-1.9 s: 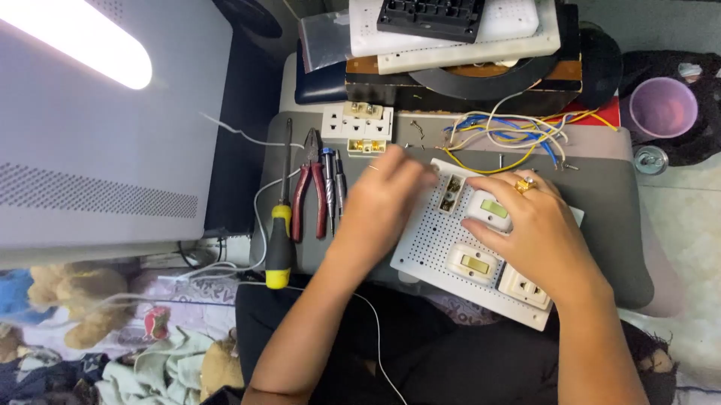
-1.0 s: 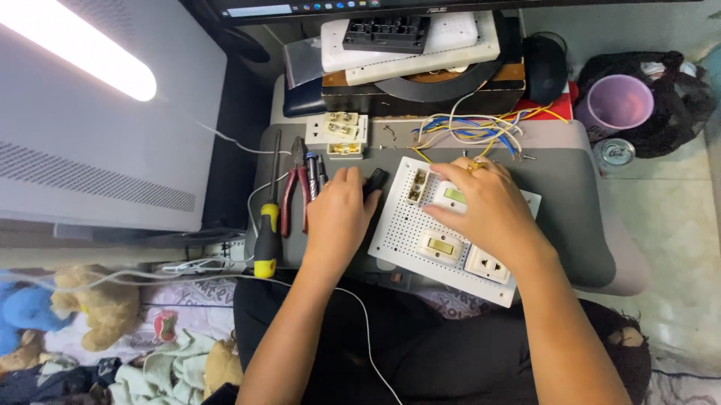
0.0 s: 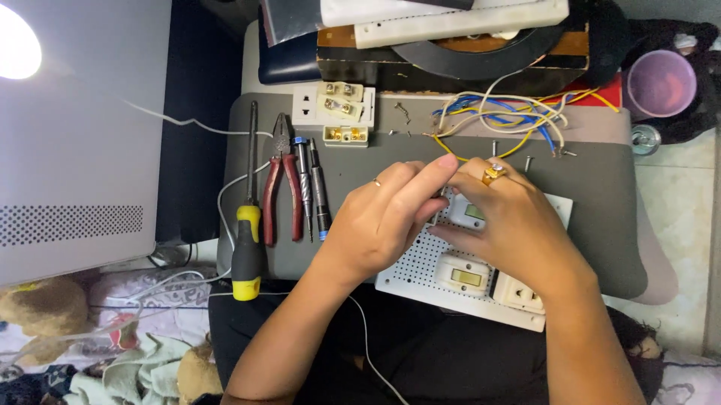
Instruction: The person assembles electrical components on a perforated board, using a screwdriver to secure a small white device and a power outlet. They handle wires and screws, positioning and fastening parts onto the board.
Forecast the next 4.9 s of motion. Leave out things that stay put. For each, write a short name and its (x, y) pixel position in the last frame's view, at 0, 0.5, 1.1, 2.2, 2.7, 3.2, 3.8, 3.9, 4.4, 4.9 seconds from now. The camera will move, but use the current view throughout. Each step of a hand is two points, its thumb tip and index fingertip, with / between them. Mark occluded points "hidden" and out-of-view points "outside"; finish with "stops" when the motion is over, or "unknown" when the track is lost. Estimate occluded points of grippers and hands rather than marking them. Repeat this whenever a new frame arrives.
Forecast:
small black screwdriver: (435, 196) (467, 207) (471, 211) (476, 211) (471, 207) (468, 204) (450, 206) (457, 207) stops
left hand: (439, 200)/(442, 160) (452, 206)/(480, 168) (447, 210)/(471, 181) (459, 220)/(461, 206) (440, 215)/(460, 200) (455, 210)/(467, 197) (447, 217)/(440, 202) (441, 208)/(451, 196) (439, 216)/(450, 201) (438, 217)/(449, 206)
right hand: (433, 230)/(441, 182) (429, 233)/(450, 201) (439, 231)/(452, 204) (436, 230)/(451, 201) (434, 232)/(445, 192) (440, 234)/(447, 196) (436, 234)/(443, 201) (439, 239)/(450, 203) stops

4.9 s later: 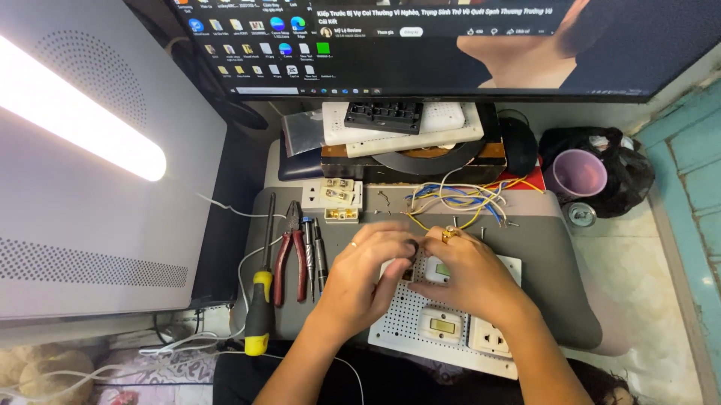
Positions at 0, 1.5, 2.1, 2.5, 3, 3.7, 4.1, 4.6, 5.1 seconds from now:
small black screwdriver: (411, 252) (411, 256) (407, 260) (414, 257) (413, 256) (401, 248) (377, 242) (380, 248) (380, 247)
white fuse holder with brass contacts: (410, 270) (411, 271) (410, 263) (411, 271) (413, 270) (414, 266) (411, 265) (414, 262) (417, 257)
left hand: (401, 260)/(408, 253) (401, 264)/(407, 259) (413, 268)/(401, 259) (402, 264)/(413, 260) (408, 258)/(416, 245) (410, 256)/(398, 239) (387, 245)/(359, 226) (387, 250)/(394, 233) (400, 260)/(401, 240)
right hand: (411, 289)/(423, 263) (412, 288)/(414, 255) (411, 288)/(411, 251) (411, 285)/(412, 260) (416, 286)/(416, 259) (420, 289)/(414, 251) (415, 285)/(411, 249) (418, 284)/(414, 242) (420, 283)/(419, 239)

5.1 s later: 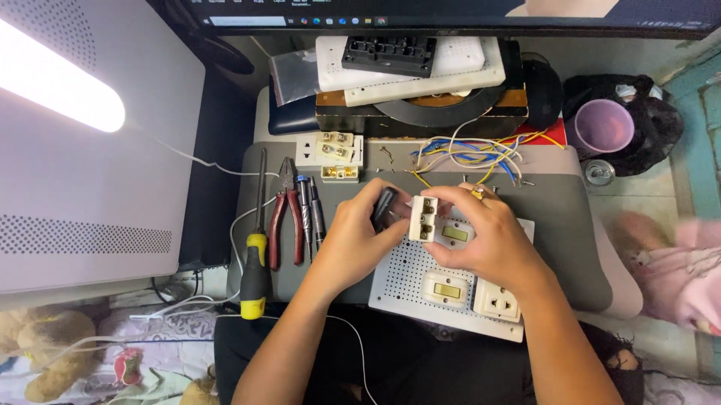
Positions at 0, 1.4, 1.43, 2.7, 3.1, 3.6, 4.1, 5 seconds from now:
small black screwdriver: (383, 208) (377, 207) (378, 207) (328, 210) (295, 210) (349, 206) (384, 218) (322, 177)
white fuse holder with brass contacts: (424, 218) (429, 202) (429, 202) (356, 185) (319, 188) (383, 218) (408, 219) (336, 161)
left hand: (405, 222)/(406, 201) (420, 219)/(406, 199) (421, 219)/(406, 200) (345, 209)/(346, 194) (311, 212)/(305, 196) (373, 221)/(373, 191) (406, 239)/(403, 207) (309, 190)/(325, 160)
right hand: (426, 247)/(426, 200) (443, 217)/(436, 215) (443, 218)/(436, 215) (408, 183)/(398, 179) (388, 159)/(372, 154) (396, 256)/(392, 184) (415, 242)/(418, 198) (448, 227)/(446, 195)

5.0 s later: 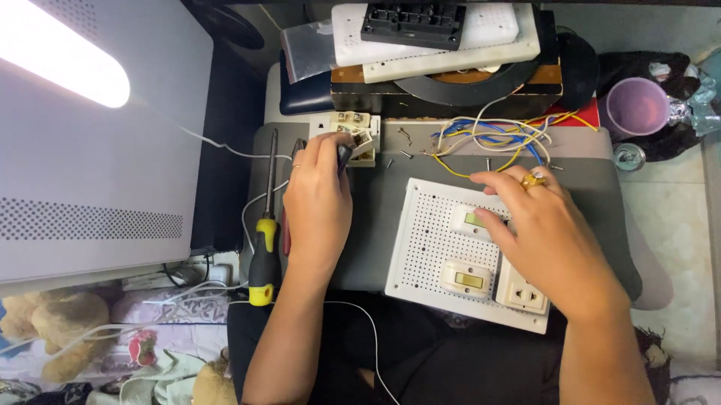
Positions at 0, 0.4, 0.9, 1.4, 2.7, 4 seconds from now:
small black screwdriver: (342, 161) (355, 191) (363, 177) hidden (366, 206) (366, 206)
dark precision screwdriver with blue cap: (335, 201) (335, 201) (335, 201) (335, 201) (343, 204) (397, 197)
white switch with green rocker: (474, 220) (474, 220) (459, 230) stops
left hand: (329, 175)/(347, 143) (375, 183)/(375, 173) (376, 178)/(373, 165) (442, 246)/(439, 212) (348, 203)/(324, 208) (386, 202)/(370, 193)
right hand: (477, 215)/(477, 181) (487, 253)/(488, 204) (461, 254)/(458, 223) (460, 254)/(460, 223) (461, 256)/(458, 216) (382, 304)/(363, 252)

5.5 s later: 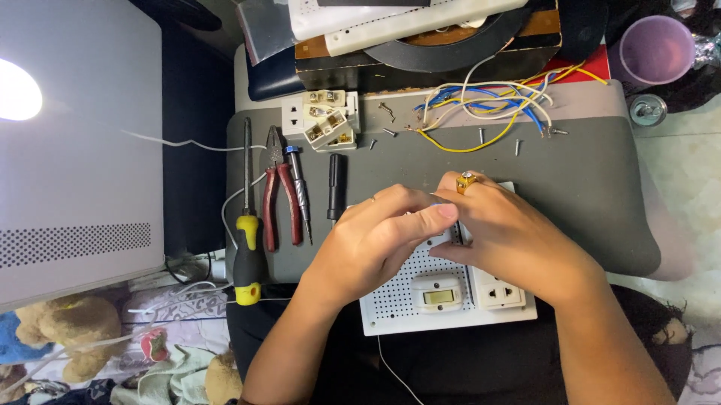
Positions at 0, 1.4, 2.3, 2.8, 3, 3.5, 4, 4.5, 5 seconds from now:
dark precision screwdriver with blue cap: (455, 228) (455, 227) (461, 231) (455, 238) (456, 240) (456, 248) (451, 228) (450, 229) (452, 234)
left hand: (435, 229)/(446, 209) (428, 225)/(452, 191) (439, 227)/(447, 207) (436, 233)/(448, 213) (434, 227)/(460, 206) (430, 231)/(468, 216) (429, 216)/(453, 197) (432, 223)/(442, 198) (443, 216)/(453, 206)
right hand: (436, 255)/(447, 234) (436, 253)/(419, 210) (435, 255)/(439, 228) (442, 247)/(453, 227) (442, 250)/(450, 230) (441, 249)/(433, 215) (448, 244)/(433, 220) (443, 248)/(442, 231) (450, 244)/(453, 224)

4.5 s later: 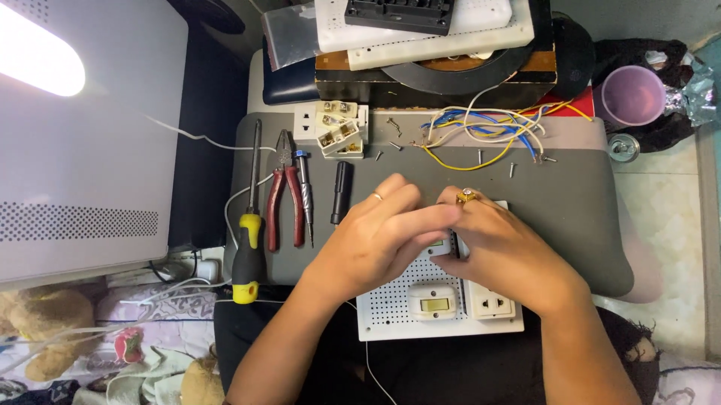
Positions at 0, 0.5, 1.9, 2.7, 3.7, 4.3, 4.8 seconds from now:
dark precision screwdriver with blue cap: (455, 237) (455, 243) (451, 236) (460, 251) (388, 177) (397, 206) (302, 171)
white switch with green rocker: (437, 243) (439, 246) (432, 241) (440, 255) (422, 242) (417, 242) (343, 199)
left hand: (437, 231)/(451, 207) (445, 227)/(459, 216) (429, 226)/(451, 200) (454, 242)/(459, 227) (400, 201)/(418, 172) (402, 259)/(396, 229) (336, 225)/(316, 197)
right hand: (439, 259)/(440, 243) (446, 256)/(450, 236) (436, 262)/(432, 227) (430, 271)/(450, 248) (432, 233)/(443, 240) (442, 206)/(452, 206) (399, 165)/(412, 164)

